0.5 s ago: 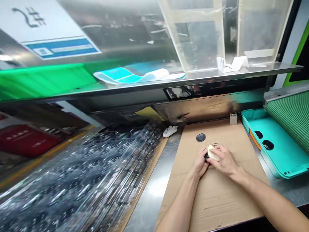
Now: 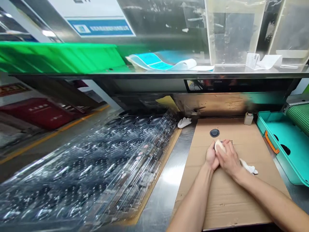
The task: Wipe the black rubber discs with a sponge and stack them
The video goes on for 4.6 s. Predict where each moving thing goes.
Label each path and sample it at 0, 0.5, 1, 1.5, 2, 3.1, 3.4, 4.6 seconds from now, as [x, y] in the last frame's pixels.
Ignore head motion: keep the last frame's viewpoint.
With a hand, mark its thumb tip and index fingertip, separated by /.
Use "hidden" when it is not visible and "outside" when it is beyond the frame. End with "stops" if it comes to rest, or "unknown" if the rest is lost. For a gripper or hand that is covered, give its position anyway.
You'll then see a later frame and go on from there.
cream half-round sponge: [219, 146] [230, 143] [224, 147] [226, 158] [223, 148] [226, 145] [240, 139] [234, 146]
right hand: [217, 151]/[216, 144] [229, 146]/[231, 135] [224, 149]/[224, 145] [225, 154]/[224, 154] [224, 146]/[226, 143] [225, 147]/[227, 144] [241, 138]/[242, 137] [234, 145]/[234, 143]

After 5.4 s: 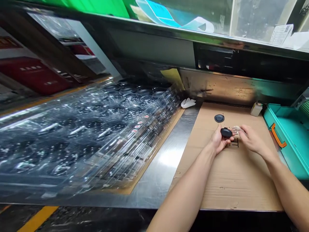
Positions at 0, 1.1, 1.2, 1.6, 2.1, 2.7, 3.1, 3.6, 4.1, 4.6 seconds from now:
black rubber disc: [226, 133] [234, 145] [233, 145] [234, 146] [233, 145] [228, 138] [228, 138] [228, 141] [232, 138] [232, 139]
knotted white cloth: [236, 130] [238, 136] [237, 137] [238, 139] [238, 140] [239, 139] [231, 141] [234, 139] [236, 138] [239, 139]
left hand: [220, 124]/[231, 129] [237, 130]/[238, 147] [237, 129]/[238, 146] [238, 131]/[238, 147] [233, 129]/[237, 144] [226, 130]/[233, 137] [228, 130]/[232, 139] [230, 129]/[234, 136] stops
right hand: [239, 131]/[237, 134] [237, 139]/[237, 143] [238, 139]/[237, 145] [238, 141]/[239, 146] [237, 139]/[238, 145] [235, 138]/[233, 138] [230, 143]/[227, 146] [232, 138]/[229, 139] [234, 139]/[232, 141] [234, 140]/[232, 140]

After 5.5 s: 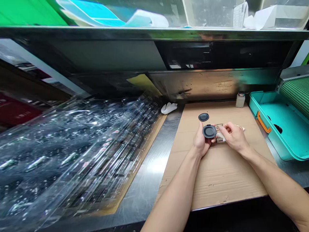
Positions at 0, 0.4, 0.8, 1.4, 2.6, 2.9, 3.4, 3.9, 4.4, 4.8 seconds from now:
black rubber disc: [209, 131] [210, 130] [207, 129] [216, 131] [202, 122] [204, 117] stops
black rubber disc: outside outside outside outside outside outside outside [222, 124] [214, 129] [215, 131]
cream half-round sponge: [241, 128] [241, 128] [232, 128] [231, 127] [229, 128] [230, 129] [230, 128] [231, 128] [212, 133] [220, 125]
knotted white cloth: [220, 135] [216, 152] [221, 157] stops
left hand: [202, 121]/[215, 126] [200, 121]/[213, 125] [198, 122]/[209, 122] [225, 135]/[211, 119] [210, 127]/[205, 114] [209, 118]/[205, 107] outside [218, 117]/[219, 118] [210, 125]/[218, 122] [212, 125]/[219, 123]
right hand: [220, 129]/[222, 133] [211, 146]/[212, 148] [226, 126]/[227, 127] [229, 130]/[229, 125] [227, 130]/[228, 126] [226, 131]/[228, 128] unknown

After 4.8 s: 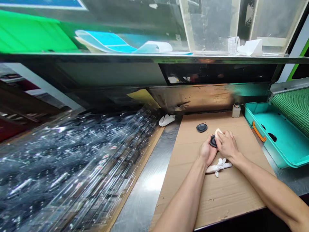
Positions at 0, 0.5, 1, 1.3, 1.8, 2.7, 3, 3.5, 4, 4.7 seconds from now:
cream half-round sponge: [218, 134] [220, 143] [222, 137] [216, 139] [218, 140] [220, 148] [217, 139] [229, 136] stops
knotted white cloth: [219, 167] [219, 167] [219, 167] [219, 167] [219, 167] [219, 167] [219, 167] [219, 167] [222, 139] [217, 143]
left hand: [211, 135]/[217, 133] [211, 134]/[217, 132] [212, 134]/[218, 134] [211, 135]/[217, 133] [211, 135]/[218, 133] [213, 136]/[220, 134] [211, 136]/[218, 134] [208, 135]/[216, 134] [208, 133]/[213, 131] [205, 133]/[210, 129]
right hand: [216, 139]/[216, 135] [220, 141]/[219, 140] [222, 137]/[221, 133] [217, 137]/[219, 133] [218, 137]/[220, 133] [218, 144]/[218, 144] [220, 137]/[220, 136] [230, 132]/[230, 132] [219, 139]/[217, 139] [215, 145]/[215, 148]

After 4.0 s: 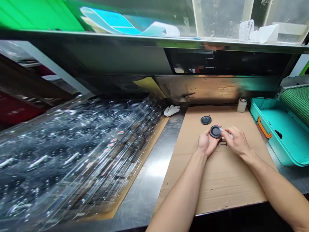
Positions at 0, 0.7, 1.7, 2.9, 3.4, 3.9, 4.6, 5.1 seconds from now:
black rubber disc: [215, 131] [213, 131] [218, 134] [216, 133] [220, 137] [221, 139] [222, 140] [224, 141]
knotted white cloth: [226, 133] [220, 136] [239, 108] [226, 112] [222, 132] hidden hidden hidden
left hand: [212, 126]/[217, 124] [208, 127]/[214, 122] [210, 123]/[223, 130] [208, 123]/[222, 128] [216, 123]/[223, 135] [217, 125]/[225, 135] [220, 127]/[225, 138] [220, 128]/[223, 138]
right hand: [222, 133]/[220, 132] [219, 139]/[218, 141] [239, 109]/[237, 110] [225, 112]/[226, 113] [222, 133]/[220, 133] [224, 133]/[223, 133] [224, 134]/[224, 136] [225, 135]/[224, 136]

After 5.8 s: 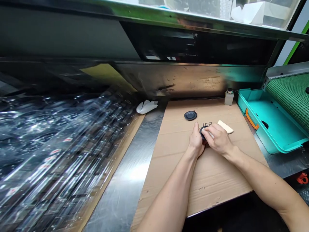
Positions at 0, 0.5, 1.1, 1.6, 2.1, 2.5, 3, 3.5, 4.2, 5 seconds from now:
knotted white cloth: [205, 128] [203, 131] [205, 138] [208, 138] [211, 129] [211, 136] [208, 139] [211, 126] [207, 134] [206, 130]
left hand: [197, 122]/[203, 130] [203, 123]/[204, 129] [201, 124]/[204, 130] [201, 123]/[205, 129] [201, 122]/[211, 132] [200, 121]/[210, 129] [196, 122]/[208, 127] [194, 119]/[206, 123] [196, 121]/[203, 122] [201, 124]/[209, 124]
right hand: [205, 132]/[203, 133] [205, 133]/[200, 134] [207, 140]/[204, 142] [205, 140]/[202, 141] [212, 130]/[209, 131] [212, 139]/[209, 141] [209, 139]/[206, 139] [212, 127]/[208, 126] [207, 135]/[206, 137] [207, 133]/[205, 134]

